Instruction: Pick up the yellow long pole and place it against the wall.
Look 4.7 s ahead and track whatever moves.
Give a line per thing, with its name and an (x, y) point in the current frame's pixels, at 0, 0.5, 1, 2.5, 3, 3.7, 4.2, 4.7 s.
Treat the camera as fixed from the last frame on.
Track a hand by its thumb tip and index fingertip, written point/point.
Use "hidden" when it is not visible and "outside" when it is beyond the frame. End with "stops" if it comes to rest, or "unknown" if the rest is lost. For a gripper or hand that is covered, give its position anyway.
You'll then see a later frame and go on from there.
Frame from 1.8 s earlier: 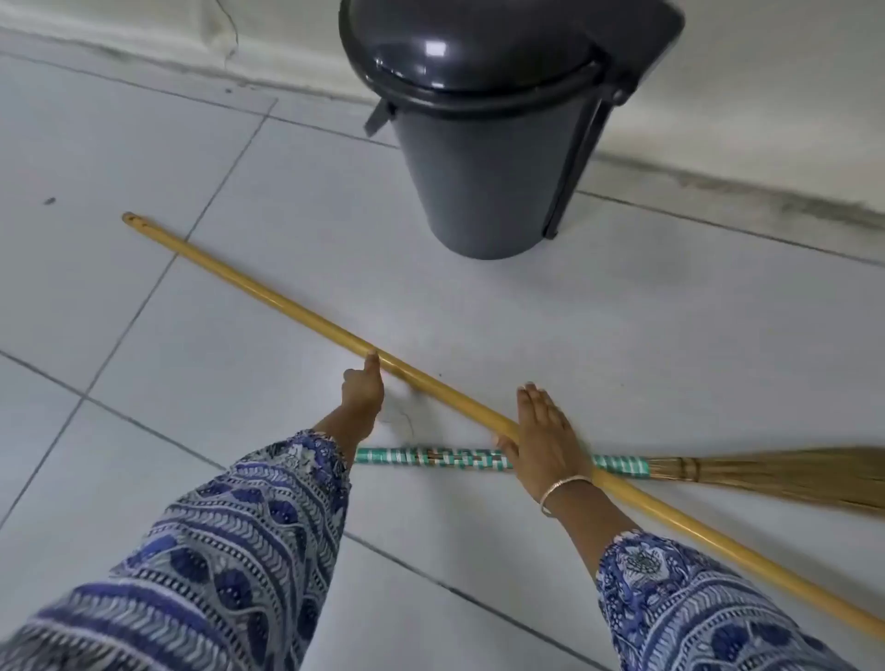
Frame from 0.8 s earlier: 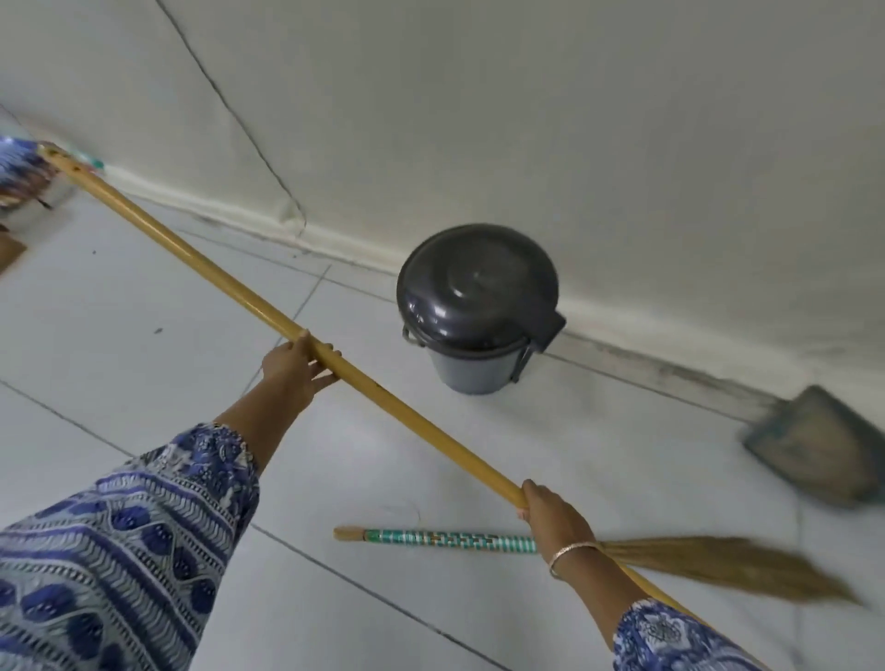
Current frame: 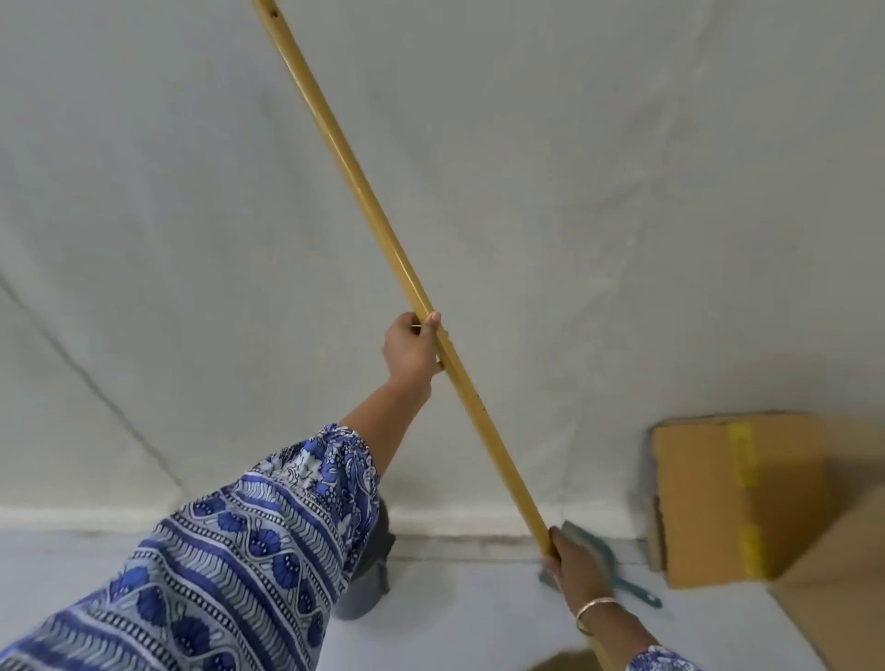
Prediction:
yellow long-handled mop: (501, 457) outside outside outside outside outside outside outside
left hand: (434, 314)/(439, 321) outside outside outside outside outside outside outside
right hand: (549, 543)/(543, 564) outside outside outside outside outside outside outside

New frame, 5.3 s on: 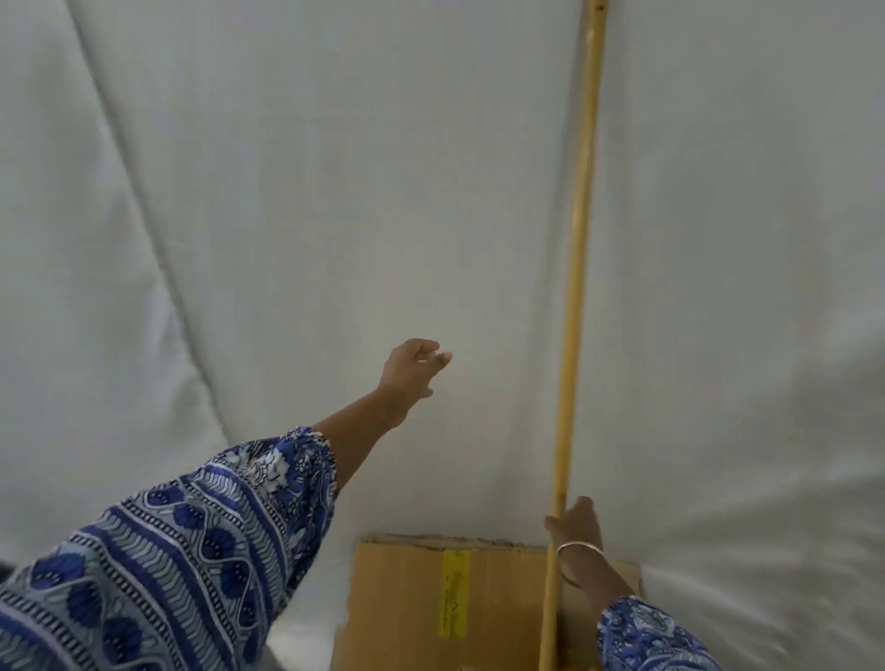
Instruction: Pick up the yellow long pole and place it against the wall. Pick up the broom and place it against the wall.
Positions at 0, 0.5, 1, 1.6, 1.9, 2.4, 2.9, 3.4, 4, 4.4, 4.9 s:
left hand: (448, 353)/(439, 349) outside outside outside outside outside outside outside (130, 665)/(124, 645) outside (850, 652)/(833, 631)
right hand: (549, 524)/(574, 510) (197, 643)/(253, 618) outside outside outside outside outside outside outside outside outside

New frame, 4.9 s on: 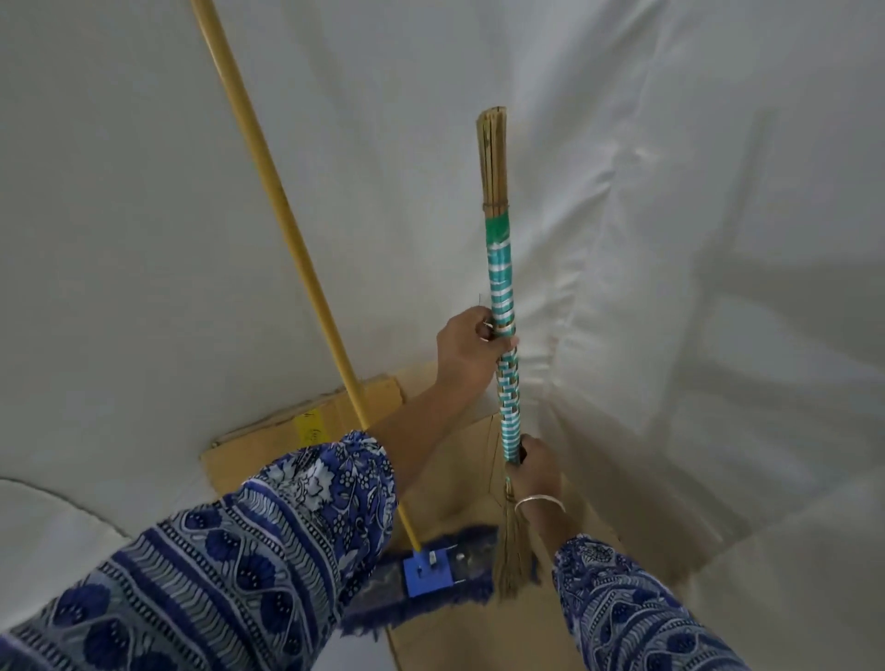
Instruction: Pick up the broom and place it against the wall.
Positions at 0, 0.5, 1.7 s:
grass broom with green striped handle: (510, 429) (492, 400) (505, 409)
left hand: (514, 339)/(502, 330) (500, 326)/(491, 320) (503, 350)/(483, 336)
right hand: (508, 464)/(507, 458) (493, 418)/(491, 417) (499, 423)/(504, 419)

